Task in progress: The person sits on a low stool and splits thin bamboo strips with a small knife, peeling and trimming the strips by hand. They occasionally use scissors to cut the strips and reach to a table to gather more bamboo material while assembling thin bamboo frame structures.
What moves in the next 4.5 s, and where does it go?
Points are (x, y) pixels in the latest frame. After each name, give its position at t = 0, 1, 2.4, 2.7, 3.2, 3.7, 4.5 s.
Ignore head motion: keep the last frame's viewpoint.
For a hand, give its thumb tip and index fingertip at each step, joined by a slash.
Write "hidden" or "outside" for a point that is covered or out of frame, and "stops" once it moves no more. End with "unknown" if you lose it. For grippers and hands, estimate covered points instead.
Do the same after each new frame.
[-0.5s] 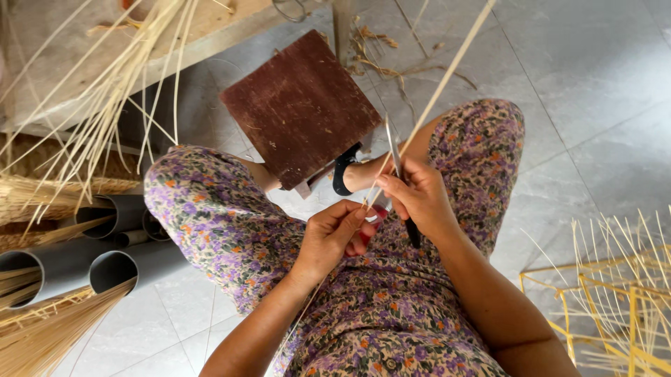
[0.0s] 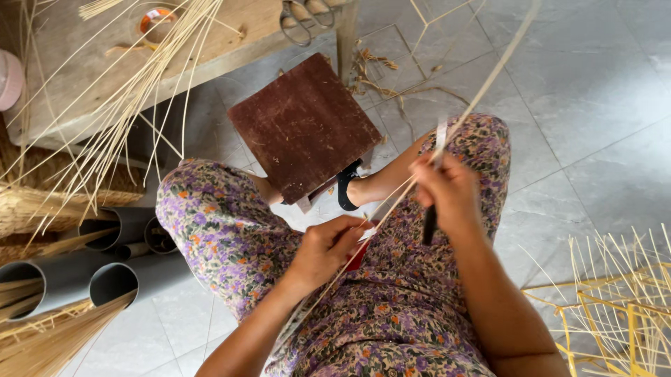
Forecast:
small knife with black handle: (435, 178) (532, 99) (417, 97) (477, 77) (418, 119) (386, 97) (370, 102)
thin bamboo strip: (449, 136) (447, 118) (451, 48) (439, 54) (429, 58) (355, 111) (406, 43)
left hand: (361, 233)/(369, 228) (195, 14)/outside (355, 103)/(362, 102) (316, 89)/(323, 76) (317, 72)/(317, 60) (353, 83)/(350, 39) (356, 82)/(352, 43)
right hand: (419, 169)/(417, 169) (539, 67)/(539, 68) (410, 74)/(398, 84) (489, 48)/(477, 58) (405, 91)/(397, 117) (395, 85)/(376, 53) (382, 89)/(366, 58)

